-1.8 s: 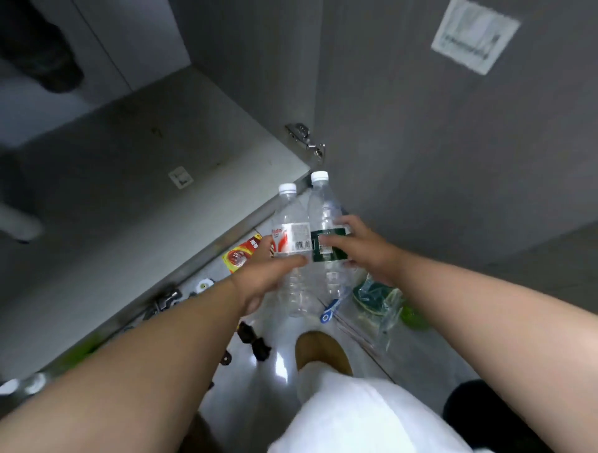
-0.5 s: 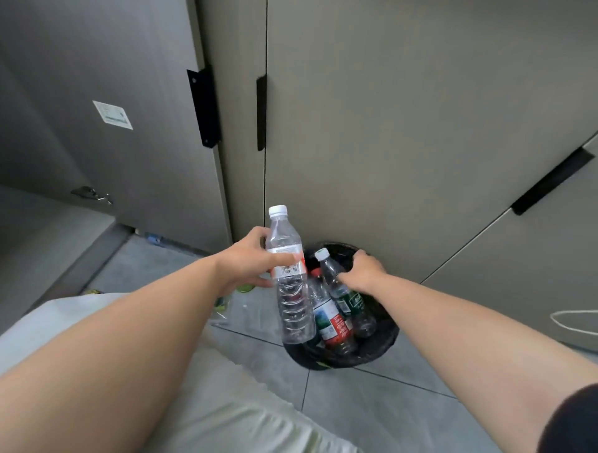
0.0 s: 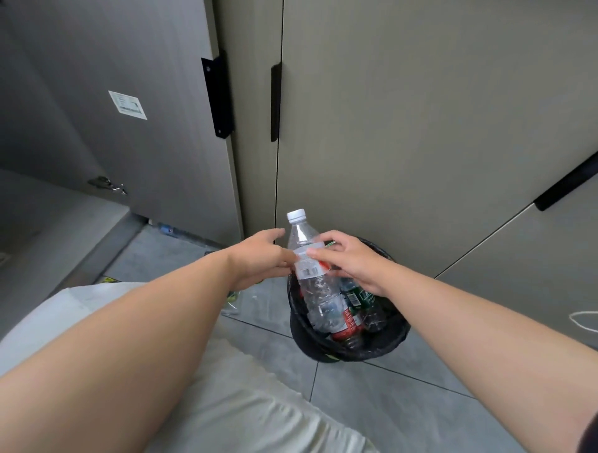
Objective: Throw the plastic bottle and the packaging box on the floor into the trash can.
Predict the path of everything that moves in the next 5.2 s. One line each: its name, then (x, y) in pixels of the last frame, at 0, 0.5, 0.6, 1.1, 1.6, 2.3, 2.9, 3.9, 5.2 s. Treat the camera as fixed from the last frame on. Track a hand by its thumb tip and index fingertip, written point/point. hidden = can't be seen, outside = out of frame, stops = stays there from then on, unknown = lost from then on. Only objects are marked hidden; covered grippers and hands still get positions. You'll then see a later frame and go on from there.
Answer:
clear bottle with red and white label: (314, 273) (323, 303) stops
clear bottle with blue label: (170, 231) (170, 231) (170, 231) (170, 231) (170, 231) (154, 242) (133, 248) (364, 271) (354, 297)
red and yellow packaging box: (108, 279) (108, 279) (108, 279) (108, 279) (108, 279) (117, 302) (100, 271) (306, 252) (377, 283)
left hand: (299, 261)/(296, 237) (226, 245)/(236, 243) (191, 239)/(197, 237) (96, 306)/(98, 297) (107, 313)/(96, 284) (118, 313)/(101, 304) (105, 279)/(89, 273) (317, 262)/(299, 250) (297, 252)/(290, 243)
right hand: (307, 252)/(309, 244) (299, 257)/(317, 250) (270, 249)/(279, 248) (178, 273)/(174, 258) (172, 263)/(168, 237) (160, 259)/(160, 228) (128, 263)/(133, 241) (357, 283)/(365, 259) (384, 251)/(384, 241)

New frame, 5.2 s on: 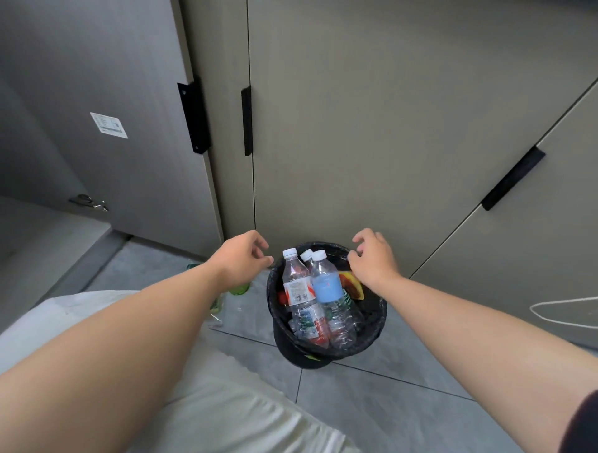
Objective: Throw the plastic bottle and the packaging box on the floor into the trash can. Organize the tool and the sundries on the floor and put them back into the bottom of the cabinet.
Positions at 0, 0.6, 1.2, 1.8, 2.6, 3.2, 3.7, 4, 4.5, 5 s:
blue-capped bottle of green liquid: (239, 288) (239, 288) (239, 288) (242, 277) (111, 255) (118, 252) stops
pink spray bottle: hidden outside outside outside outside outside outside outside outside (28, 361)
left hand: (273, 257)/(266, 250) (2, 286)/(10, 279) (121, 308)/(121, 308) (141, 315)/(142, 314) (13, 340)/(18, 327) outside outside outside outside outside
right hand: (356, 254)/(355, 245) (169, 257)/(162, 265) (195, 302)/(201, 303) (226, 257)/(233, 257) (98, 237)/(91, 236) outside outside outside outside outside

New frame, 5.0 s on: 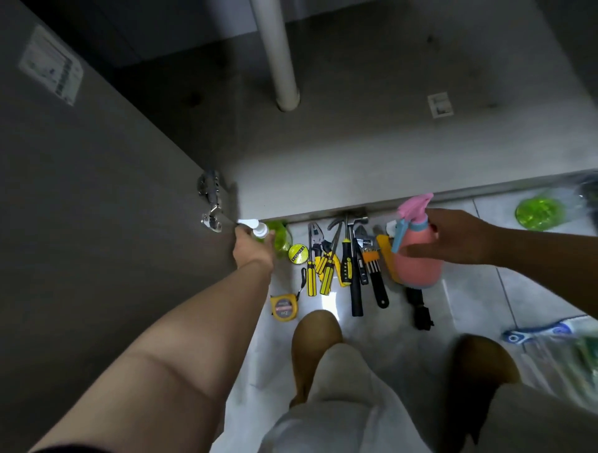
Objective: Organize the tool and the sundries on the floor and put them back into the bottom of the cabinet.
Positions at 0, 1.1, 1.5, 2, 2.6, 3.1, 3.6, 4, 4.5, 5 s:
pink spray bottle: (417, 248) (525, 205) (526, 204) (528, 202) (535, 204) (524, 206) stops
pump bottle of green soap: (272, 236) (475, 237) (496, 251) (568, 257) (587, 242) stops
black bundled cord: (420, 309) (420, 309) (420, 309) (420, 309) (420, 309) (420, 309) (418, 302) (426, 280) (465, 244) (470, 244)
white round plastic fitting: (397, 228) (397, 228) (397, 228) (397, 228) (397, 228) (397, 228) (397, 228) (397, 228) (397, 228) (418, 227)
left hand: (272, 230)/(254, 230) (501, 232)/(504, 212) (516, 249)/(520, 230) (547, 248)/(539, 224) (545, 240)/(552, 197) (427, 249)/(427, 237) (382, 269)/(399, 241) (394, 254)/(407, 224) (402, 266)/(416, 234) (401, 241)/(417, 227)
right hand: (400, 251)/(400, 234) (531, 207)/(541, 198) (540, 250)/(537, 227) (545, 264)/(591, 248) (568, 256)/outside (509, 264)/(505, 263) (419, 321)/(428, 300) (436, 290)/(432, 284) (472, 251)/(484, 252) (416, 255)/(410, 230)

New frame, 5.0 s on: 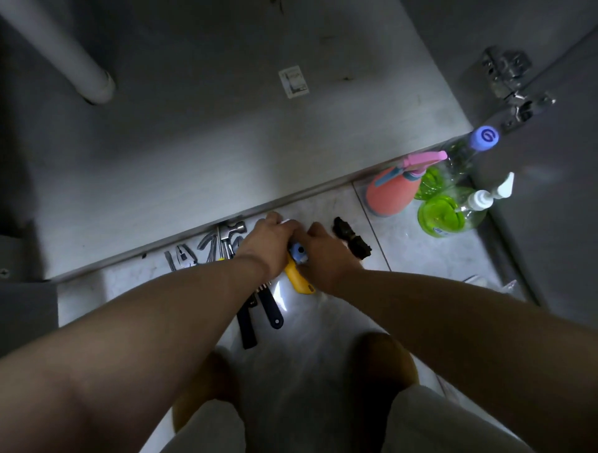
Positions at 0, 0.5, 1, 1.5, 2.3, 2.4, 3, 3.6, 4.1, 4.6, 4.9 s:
blue round plastic fitting: (298, 251) (368, 232) (355, 212) (322, 232) (308, 246) stops
white round plastic fitting: (300, 228) (320, 224) (304, 225) (300, 214) stops
clear plastic bag with green contents: (495, 287) (495, 287) (495, 287) (495, 287) (495, 287) (495, 287) (495, 287) (496, 317) (479, 287) (530, 286) (511, 294)
blue and white scrub brush: (429, 316) (429, 316) (429, 316) (429, 316) (429, 316) (429, 316) (429, 316) (436, 291) (403, 268) (387, 275) (371, 248)
left hand: (284, 247)/(300, 227) (317, 226)/(323, 218) (301, 227)/(312, 220) (286, 228)/(292, 209) (309, 252)/(312, 235) (331, 257)/(341, 232) (402, 285)/(410, 244) (397, 319)/(414, 290) (375, 296)/(373, 280) (363, 318)/(361, 311) (379, 285)/(372, 280)
right hand: (301, 262)/(291, 234) (379, 235)/(378, 230) (354, 224)/(358, 197) (331, 242)/(321, 224) (341, 255)/(334, 224) (382, 262)/(375, 245) (512, 355)/(519, 374) (494, 312)/(493, 320) (494, 284)/(483, 295) (458, 272)/(457, 285) (423, 303)/(426, 265)

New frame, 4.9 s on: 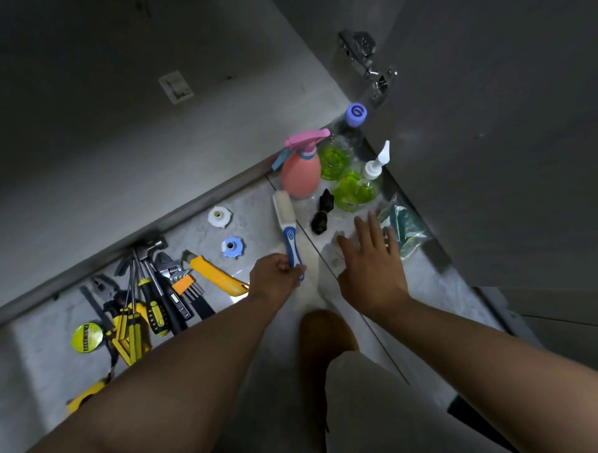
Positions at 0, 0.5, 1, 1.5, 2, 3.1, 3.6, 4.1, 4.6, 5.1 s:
blue and white scrub brush: (290, 234) (289, 222) (270, 224) stops
tape roll with yellow label: (87, 337) (86, 337) (85, 337) (84, 337) (101, 309) hidden (288, 252) stops
yellow tape measure: (86, 397) (86, 397) (86, 397) (86, 397) (86, 397) (86, 397) (87, 417) (147, 322) (260, 276) (258, 273)
left hand: (304, 267)/(298, 264) (231, 278)/(239, 268) (57, 360)/(72, 343) (84, 358)/(87, 312) (112, 303)/(95, 306) (121, 305)/(123, 293) (114, 390)/(89, 370) (151, 308)/(152, 311) (156, 299)/(138, 297) (158, 306)/(151, 314)
right hand: (344, 273)/(342, 238) (311, 266)/(295, 247) (206, 286)/(205, 271) (203, 289)/(201, 276) (154, 327)/(137, 291) (277, 250)/(268, 234) (207, 321)/(203, 326) (157, 327)/(164, 300) (264, 267)/(261, 259) (227, 290)/(224, 285)

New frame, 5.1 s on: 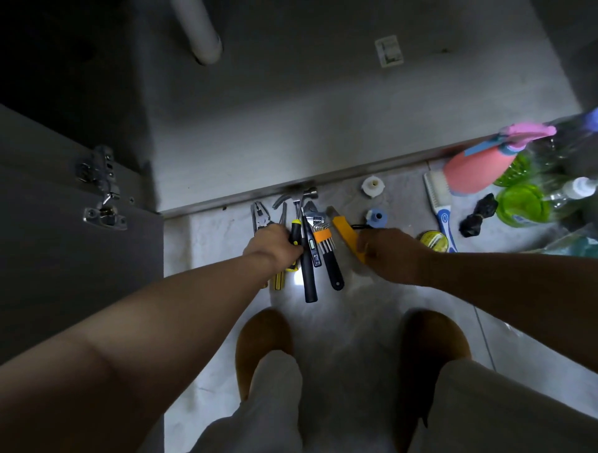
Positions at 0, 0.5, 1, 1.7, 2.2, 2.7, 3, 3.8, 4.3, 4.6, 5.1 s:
claw hammer with black handle: (306, 246) (302, 245) (296, 243) (215, 273) (179, 262) (159, 250) stops
yellow and black pliers: (263, 218) (263, 218) (263, 218) (263, 218) (263, 218) (263, 218) (260, 238) (261, 233) (236, 238) (238, 237) (225, 250)
screwdriver with black and yellow grip: (295, 235) (288, 245) (285, 243) (278, 240) stops
yellow striped screwdriver: (279, 278) (279, 278) (279, 278) (270, 250) (279, 240) (297, 286) (293, 303) (293, 303) (287, 305) (297, 292) (295, 291)
left hand: (301, 245)/(292, 250) (295, 259)/(282, 257) (304, 251)/(301, 259) (248, 275)/(258, 278) (221, 260)/(219, 266) (234, 261)/(248, 234) (252, 252)/(249, 252) (278, 235)/(288, 260) (249, 234)/(271, 243) (249, 233)/(261, 241) (247, 260)/(222, 254)
right hand: (370, 255)/(365, 250) (301, 280)/(314, 270) (309, 275)/(313, 276) (269, 282)/(264, 270) (279, 276)/(265, 250) (284, 267)/(283, 264) (273, 274)/(282, 278) (265, 272)/(264, 274) (279, 284)/(290, 280) (294, 285)/(299, 285) (288, 282)/(293, 288)

